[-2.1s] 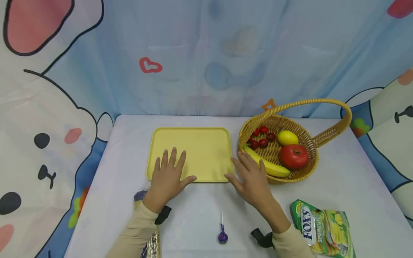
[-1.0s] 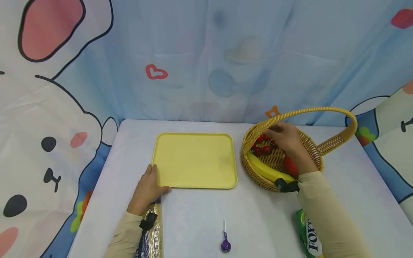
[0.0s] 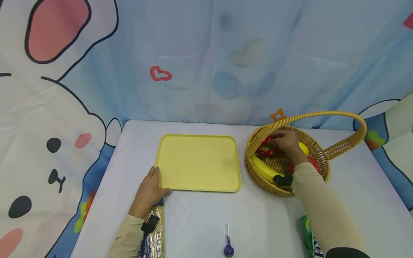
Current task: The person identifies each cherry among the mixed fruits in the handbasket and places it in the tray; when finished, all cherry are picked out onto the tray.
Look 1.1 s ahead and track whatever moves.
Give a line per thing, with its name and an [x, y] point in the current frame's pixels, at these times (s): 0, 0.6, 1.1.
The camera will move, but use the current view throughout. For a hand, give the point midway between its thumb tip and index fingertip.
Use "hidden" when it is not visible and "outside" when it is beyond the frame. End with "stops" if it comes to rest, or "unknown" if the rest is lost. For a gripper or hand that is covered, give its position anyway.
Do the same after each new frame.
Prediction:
red cherry: [269, 140] [275, 134] [265, 155]
right hand: [278, 138] [282, 132] [272, 156]

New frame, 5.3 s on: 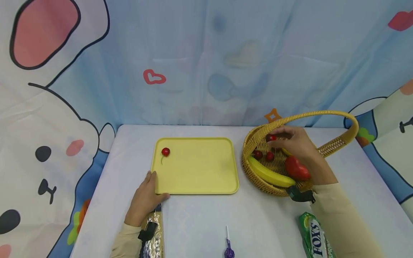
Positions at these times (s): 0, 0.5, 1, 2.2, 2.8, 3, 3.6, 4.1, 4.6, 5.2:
red cherry: [271, 138] [267, 153] [229, 163] [180, 151] stops
right hand: [277, 138] [273, 154] [237, 166] [189, 151] [190, 151] [197, 152] [260, 169] [269, 142] [261, 144] [267, 141]

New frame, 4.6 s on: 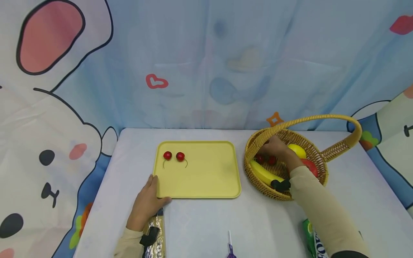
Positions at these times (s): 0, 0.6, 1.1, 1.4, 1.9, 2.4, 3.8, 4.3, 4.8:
dark red cherry: hidden hidden [274, 148] [270, 159] [228, 169] [199, 158] [194, 156] stops
right hand: [263, 147] [269, 144] [283, 146] [278, 159] [237, 168] [208, 156] [256, 182] [272, 150] [268, 156]

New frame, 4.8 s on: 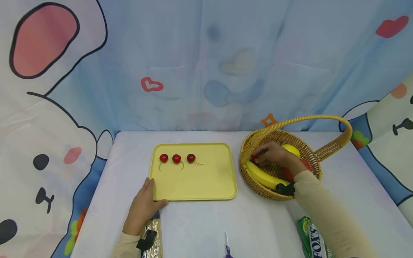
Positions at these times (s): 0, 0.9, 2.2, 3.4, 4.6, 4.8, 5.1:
dark red cherry: [255, 158] [261, 147] [218, 170] [205, 156] stops
red cherry: [263, 158] [263, 158] [263, 158] [263, 158] [261, 150] [263, 148] [268, 144]
right hand: [263, 157] [269, 147] [226, 168] [233, 181] [268, 149] [270, 147] [274, 144]

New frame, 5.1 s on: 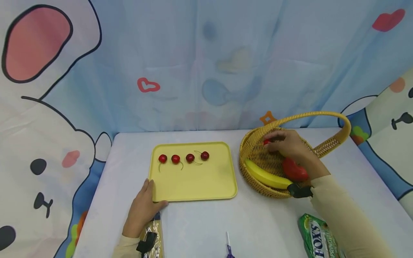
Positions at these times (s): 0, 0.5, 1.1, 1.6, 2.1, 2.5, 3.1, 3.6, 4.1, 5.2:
red cherry: [267, 143] [262, 171] [182, 182] [165, 175] stops
dark red cherry: [272, 150] [272, 150] [272, 150] [272, 150] [272, 150] [272, 150] [272, 150] [271, 149] [265, 144] [218, 176]
right hand: [274, 142] [267, 170] [190, 182] [173, 173] [174, 175] [213, 184] [273, 137] [273, 143] [270, 144] [223, 179]

